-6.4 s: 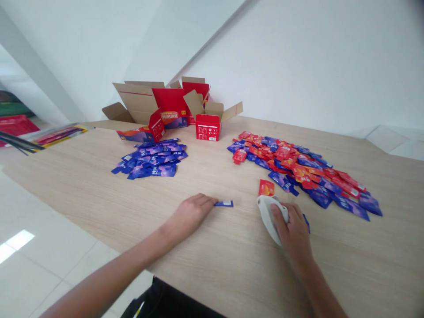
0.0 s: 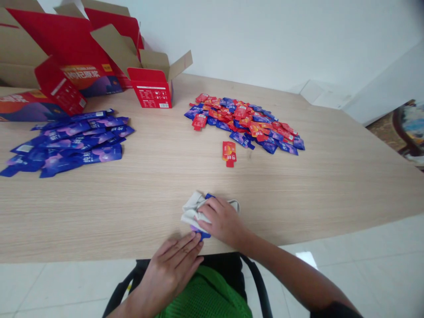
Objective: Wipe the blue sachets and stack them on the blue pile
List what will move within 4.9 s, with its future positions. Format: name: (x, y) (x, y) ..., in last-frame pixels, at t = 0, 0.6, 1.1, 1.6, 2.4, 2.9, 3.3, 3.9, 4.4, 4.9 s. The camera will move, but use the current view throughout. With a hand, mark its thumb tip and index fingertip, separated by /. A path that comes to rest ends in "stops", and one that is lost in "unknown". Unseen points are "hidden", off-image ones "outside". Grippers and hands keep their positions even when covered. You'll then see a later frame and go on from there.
white cloth: (199, 211) (194, 224) (231, 176) (233, 177) (195, 215) (195, 210) (216, 178) (216, 177) (210, 184) (201, 201)
blue sachet: (201, 225) (210, 207) (208, 213) (214, 204) (209, 200) (198, 227) (204, 215) (204, 216) (204, 215) (201, 225)
left hand: (202, 257)/(207, 247) (200, 256)/(205, 250) (210, 248)/(210, 232) (207, 219)/(211, 201) (194, 258)/(204, 245) (187, 258)/(203, 248) (189, 257)/(204, 246) (191, 257)/(204, 247) stops
right hand: (196, 222)/(198, 217) (192, 235)/(192, 227) (230, 173)/(230, 169) (234, 172)/(233, 169) (192, 228)/(192, 219) (194, 220)/(195, 212) (210, 185)/(210, 180) (213, 179)/(213, 175) (207, 188)/(208, 184) (197, 212)/(198, 205)

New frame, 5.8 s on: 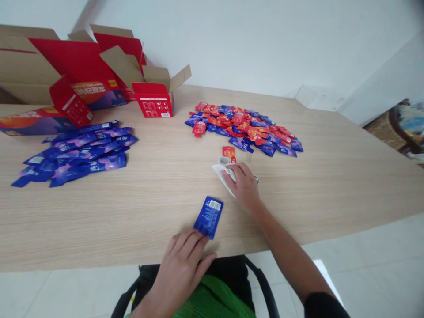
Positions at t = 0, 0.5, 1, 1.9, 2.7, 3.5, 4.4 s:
white cloth: (225, 176) (228, 178) (231, 180) (227, 185) (221, 205) (231, 222) (240, 185)
blue sachet: (209, 217) (213, 205) (141, 205) (80, 150) hidden hidden hidden
blue sachet: (240, 145) (240, 145) (240, 145) (240, 145) (240, 145) (239, 146) (222, 215)
left hand: (211, 253)/(211, 237) (202, 222)/(207, 205) (138, 208)/(138, 193) (81, 137)/(87, 134) (225, 173)/(223, 175) (254, 165)/(254, 155) (205, 258)/(215, 235)
right hand: (225, 173)/(225, 169) (228, 174)/(228, 171) (232, 173)/(232, 171) (226, 179)/(227, 177) (216, 207)/(216, 203) (234, 237)/(226, 226) (238, 177)/(239, 179)

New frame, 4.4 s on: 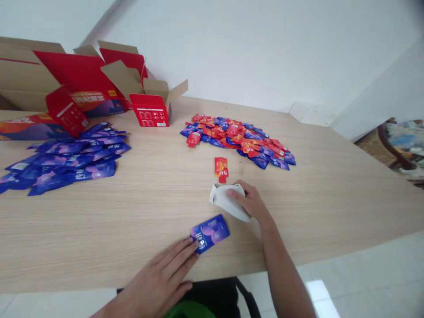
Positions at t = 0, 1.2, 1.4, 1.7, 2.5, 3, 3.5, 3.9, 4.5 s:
white cloth: (229, 200) (206, 211) (217, 202) (196, 220) (212, 202) (199, 217) (187, 233) (219, 195) (215, 195)
blue sachet: (210, 232) (200, 240) (204, 234) (197, 245) (204, 234) (197, 244) (209, 222) (204, 233) (204, 233)
left hand: (188, 282)/(200, 255) (186, 283)/(200, 266) stops
right hand: (228, 192)/(230, 194) (204, 216)/(205, 212) (211, 206)/(211, 203) (194, 231)/(195, 225) (211, 205)/(212, 203) (196, 227)/(196, 222) (186, 243)/(187, 235) (213, 199)/(213, 195) (214, 198)/(215, 195)

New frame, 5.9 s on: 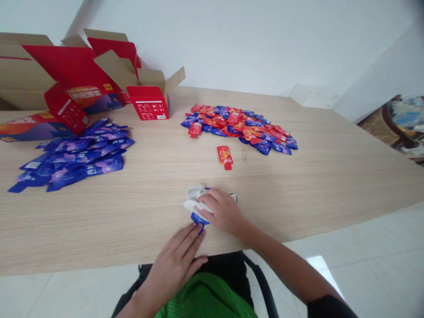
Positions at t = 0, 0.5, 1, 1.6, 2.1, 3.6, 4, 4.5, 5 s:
white cloth: (199, 201) (207, 177) (206, 176) (194, 198) (208, 171) (217, 174) (223, 173) (222, 175) (220, 178)
blue sachet: (201, 217) (202, 209) (202, 209) (200, 218) (203, 209) (204, 205) (207, 197) (133, 141) (86, 126)
left hand: (204, 260)/(206, 235) (202, 257)/(205, 237) (203, 258)/(205, 237) (204, 257)/(206, 237) (203, 256)/(205, 235) (217, 233)/(207, 207) (200, 212)/(203, 202) (122, 151)/(126, 144) (94, 138)/(86, 129)
right hand: (201, 209)/(200, 202) (202, 189)/(202, 185) (203, 184)/(203, 180) (196, 205)/(195, 199) (205, 177)/(204, 173) (217, 170)/(217, 166) (224, 167)/(226, 165) (223, 166)/(225, 166) (219, 169)/(220, 168)

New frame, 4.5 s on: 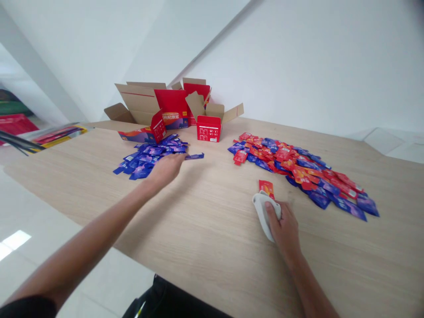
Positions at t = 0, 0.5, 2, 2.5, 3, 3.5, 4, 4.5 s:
white cloth: (265, 214) (261, 215) (255, 266) (265, 272) (291, 266) (256, 217) (245, 207) (242, 211)
blue sachet: (193, 156) (167, 138) hidden hidden hidden hidden hidden hidden
blue sachet: (319, 198) (319, 198) (328, 194) (323, 201) (262, 238) (235, 243) (232, 243) (231, 244)
left hand: (185, 163)/(188, 157) (168, 147)/(166, 140) (324, 211)/(331, 203) (321, 222)/(323, 212) (248, 278)/(257, 261) (220, 305)/(228, 273) (221, 303)/(228, 270) (221, 301)/(228, 271)
right hand: (269, 205)/(269, 205) (263, 206)/(262, 204) (252, 281)/(243, 262) (267, 293)/(263, 278) (291, 272)/(280, 260) (254, 213)/(252, 211) (241, 214)/(240, 208) (239, 218)/(240, 214)

